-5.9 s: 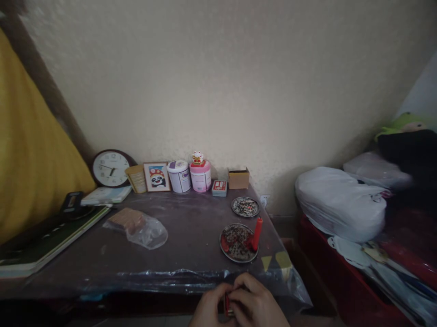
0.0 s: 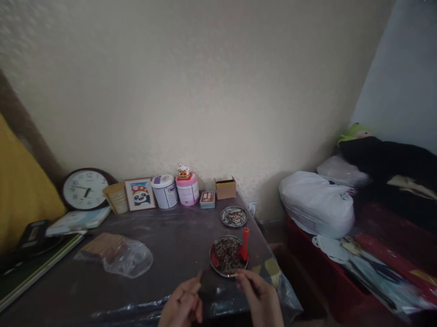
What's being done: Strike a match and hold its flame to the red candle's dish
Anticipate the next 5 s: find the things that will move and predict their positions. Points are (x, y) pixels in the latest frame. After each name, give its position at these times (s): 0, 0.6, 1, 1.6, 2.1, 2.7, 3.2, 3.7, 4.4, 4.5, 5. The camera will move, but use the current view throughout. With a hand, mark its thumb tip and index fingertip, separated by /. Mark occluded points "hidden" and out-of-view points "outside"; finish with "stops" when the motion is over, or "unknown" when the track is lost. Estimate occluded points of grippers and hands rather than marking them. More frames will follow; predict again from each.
small brown matchbox: (197, 281) (179, 274) stops
wooden matchstick: (234, 275) (239, 267) (240, 268) (239, 270) (237, 273) (236, 274) (236, 273) (236, 275) (236, 275) (236, 275) (234, 272)
left hand: (185, 289)/(195, 280) (174, 278)/(181, 269) (173, 279)/(179, 274) (173, 279)/(178, 271) (173, 278)/(179, 272) (174, 277)/(180, 274) (175, 277)/(177, 285) (176, 277)/(179, 278) (176, 278)/(178, 283) (176, 278)/(179, 280) (176, 278)/(182, 275)
right hand: (239, 273)/(234, 273) (248, 266)/(245, 278) (248, 266)/(245, 274) (245, 266)/(244, 276) (243, 269)/(242, 275) stops

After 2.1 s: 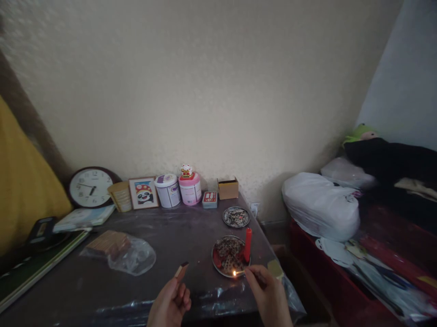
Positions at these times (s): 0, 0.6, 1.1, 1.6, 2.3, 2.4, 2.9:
left hand: (176, 276)/(182, 270) (178, 275)/(183, 272) (179, 275)/(180, 284) (180, 275)/(182, 276) (180, 276)/(181, 282) (180, 276)/(182, 278) (179, 276)/(185, 274)

